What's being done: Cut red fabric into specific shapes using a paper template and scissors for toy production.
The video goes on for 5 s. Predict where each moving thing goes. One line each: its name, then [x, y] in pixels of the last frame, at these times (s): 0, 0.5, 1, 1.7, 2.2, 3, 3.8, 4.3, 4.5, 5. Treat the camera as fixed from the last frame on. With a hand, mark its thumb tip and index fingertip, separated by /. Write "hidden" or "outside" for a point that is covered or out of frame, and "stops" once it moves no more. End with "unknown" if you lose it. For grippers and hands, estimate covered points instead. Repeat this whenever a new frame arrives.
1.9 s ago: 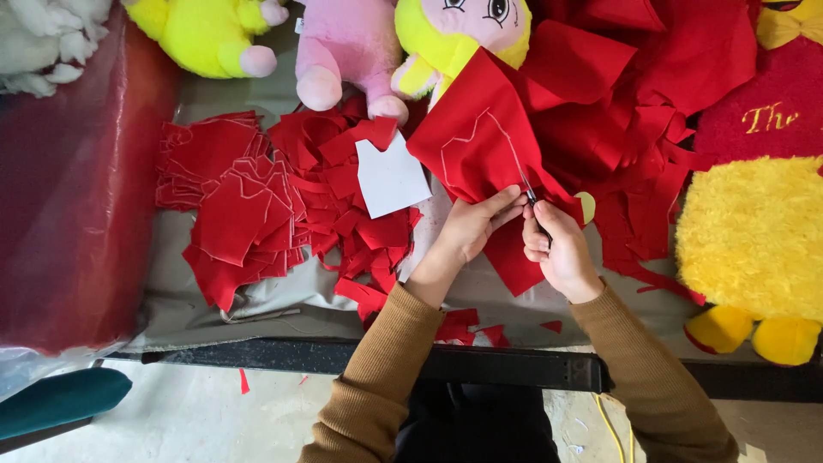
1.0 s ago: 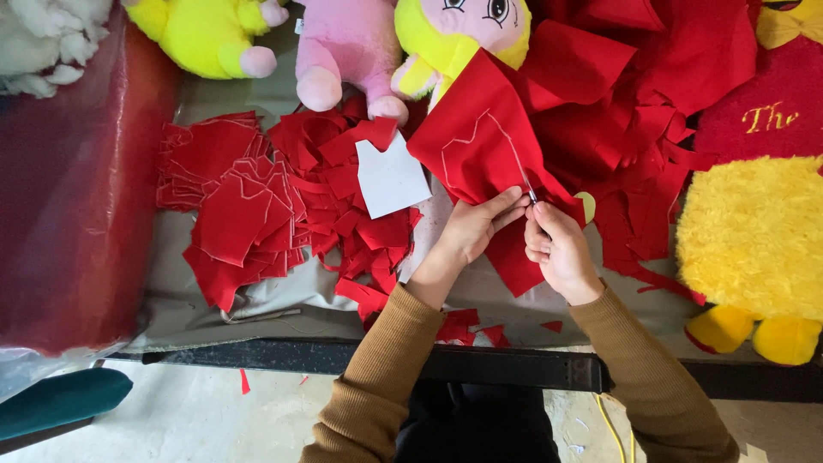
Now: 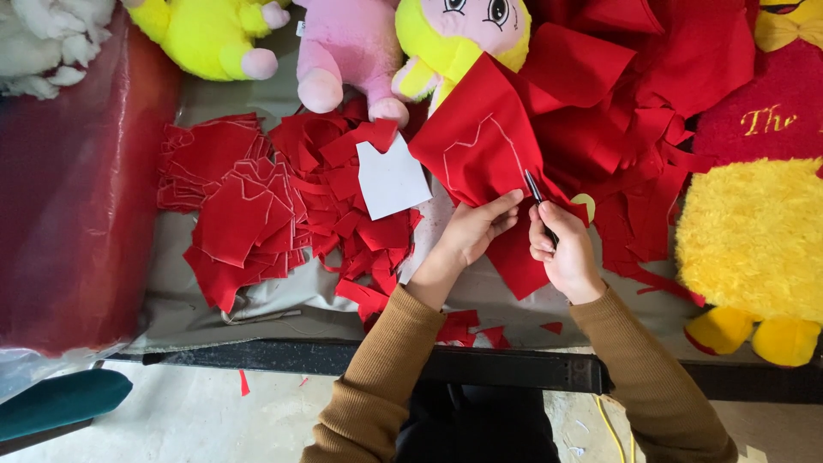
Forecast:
small black scissors: [538, 198] [534, 209] [534, 197] [533, 188] [531, 184] [532, 201] [524, 173] stops
left hand: [520, 195]/[510, 189] [511, 183]/[501, 186] [524, 197]/[512, 193] [523, 195]/[508, 194] [523, 193]/[509, 194] [515, 196]/[498, 196] [516, 201]/[503, 198] [518, 201]/[507, 201] [519, 201]/[509, 199] [457, 133]/[458, 155]
right hand: [545, 202]/[533, 217] [548, 207]/[533, 234] [547, 185]/[524, 220] [542, 185]/[529, 216] [541, 184]/[530, 217] [541, 192]/[530, 228] [534, 173]/[519, 209] [535, 173]/[529, 208] [535, 173]/[529, 207] [529, 176]/[524, 211]

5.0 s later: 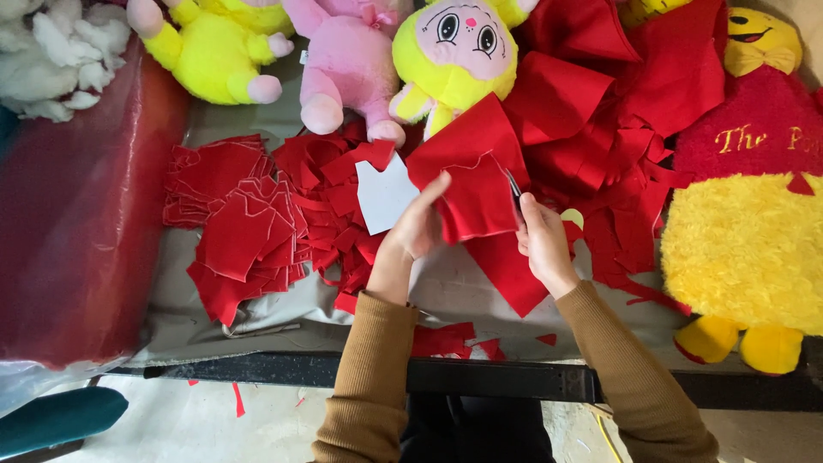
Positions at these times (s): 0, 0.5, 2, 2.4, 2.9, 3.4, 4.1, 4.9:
left hand: [454, 152]/[455, 173] [502, 188]/[474, 176] [499, 191]/[486, 189] [500, 192]/[486, 191] stops

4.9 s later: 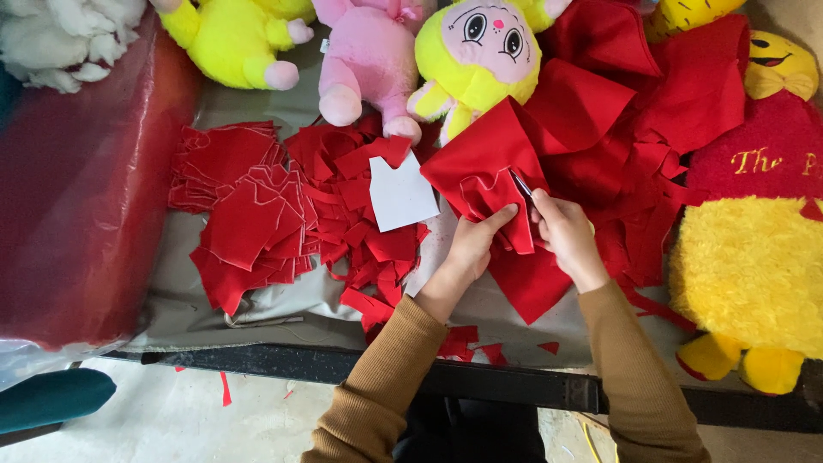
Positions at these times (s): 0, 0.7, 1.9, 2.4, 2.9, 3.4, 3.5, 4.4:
small black scissors: [525, 190] [556, 191] [554, 201] [568, 159] [733, 150] [578, 156] [549, 168] [521, 219]
large red fabric sheet: [489, 167] [500, 173] [505, 184] [506, 195] [550, 172] [502, 190] stops
left hand: [520, 196]/[506, 197] [514, 213]/[509, 199] [505, 220]/[509, 204] [516, 193]/[508, 202] [512, 183]/[500, 193] [463, 179]/[470, 180] [460, 171]/[467, 173] [475, 201]/[458, 192]
right hand: [536, 191]/[533, 222] [561, 179]/[557, 217] [565, 193]/[575, 236] [537, 168]/[545, 179] [636, 137]/[684, 148] [539, 197]/[561, 175] [519, 212]/[547, 184] [539, 225]/[540, 241]

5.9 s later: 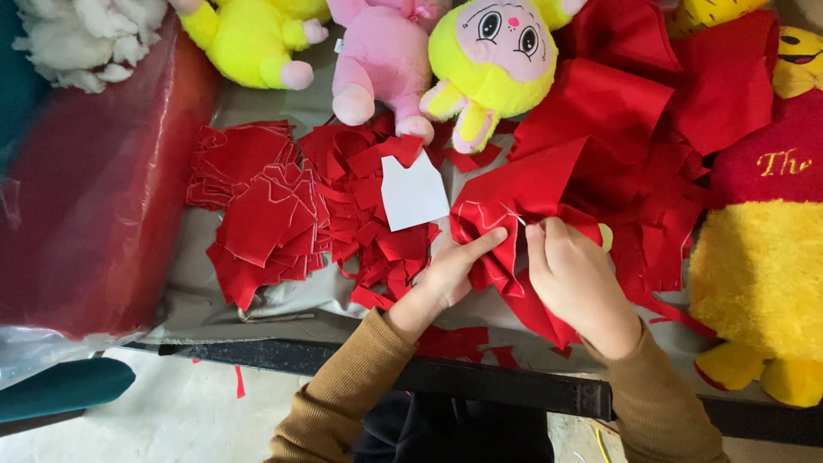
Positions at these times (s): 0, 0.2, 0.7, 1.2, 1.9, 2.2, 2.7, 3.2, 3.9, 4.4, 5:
left hand: [511, 224]/[502, 215] [506, 223]/[498, 216] [508, 230]/[497, 214] [512, 233]/[498, 218] [513, 235]/[498, 218] [512, 235]/[498, 217] [509, 217]/[496, 216] [513, 217]/[506, 224] [471, 207]/[481, 222] [485, 217]/[483, 205] [502, 223]/[485, 201]
right hand: [530, 230]/[540, 245] [529, 222]/[533, 242] [534, 211]/[534, 244] [535, 217]/[556, 245] [539, 217]/[562, 240] [541, 217]/[563, 239] [534, 217]/[542, 248] [531, 211]/[557, 236] [530, 211]/[557, 236] [533, 214]/[557, 239] [532, 211]/[550, 239]

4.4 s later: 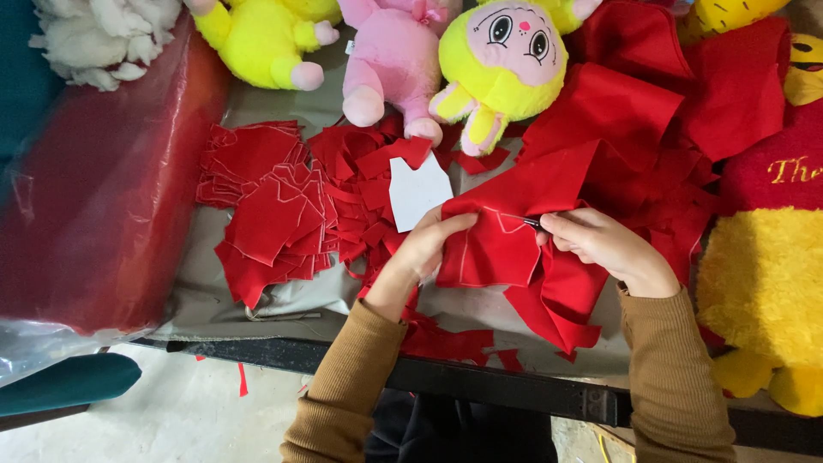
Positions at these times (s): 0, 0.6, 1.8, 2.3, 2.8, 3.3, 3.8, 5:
small black scissors: [531, 223] [529, 218] [519, 220] [518, 223] [514, 226] stops
left hand: [489, 219]/[486, 207] [505, 225]/[489, 203] [508, 228]/[490, 206] [513, 233]/[496, 210] [517, 240]/[501, 218] [523, 248]/[509, 223] [500, 237]/[488, 215] [497, 230]/[499, 206]
right hand: [537, 217]/[560, 242] [536, 214]/[553, 242] [527, 216]/[533, 244] [527, 220]/[535, 247] [525, 224]/[528, 245] [516, 228]/[522, 250] [517, 225]/[523, 246] [520, 221]/[526, 247]

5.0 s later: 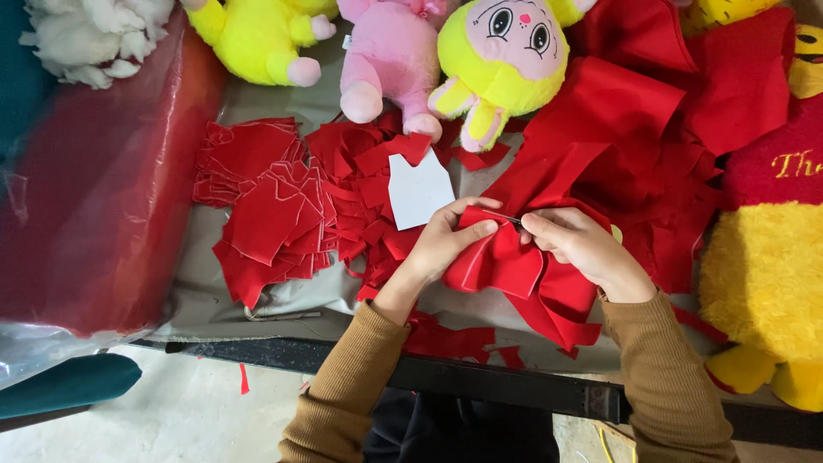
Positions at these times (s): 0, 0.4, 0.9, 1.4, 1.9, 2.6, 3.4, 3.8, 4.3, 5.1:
small black scissors: [512, 220] [510, 223] [504, 228] [501, 226] [523, 211] [519, 212] [505, 228] [503, 228] [562, 167] [599, 210]
large red fabric sheet: [534, 203] [528, 203] [523, 204] [519, 203] [539, 206] [534, 206] [548, 202] [547, 202] [555, 251] [555, 251]
small red fabric piece with traced outline: hidden hidden hidden hidden hidden hidden hidden hidden [462, 229] [518, 223]
left hand: [498, 225]/[499, 201] [501, 226]/[502, 209] [506, 232]/[507, 220] [504, 233]/[505, 220] [510, 243]/[513, 219] [497, 233]/[491, 175] [518, 260]/[523, 209] [519, 262]/[523, 209] [462, 196]/[433, 148] [469, 206]/[471, 175]
right hand: [521, 216]/[527, 243] [522, 221]/[526, 246] [514, 225]/[519, 250] [514, 223]/[521, 249] [539, 213]/[532, 237] [538, 206]/[550, 240] [509, 224]/[532, 251] [511, 225]/[523, 250] [576, 177]/[559, 191] [561, 219]/[587, 223]

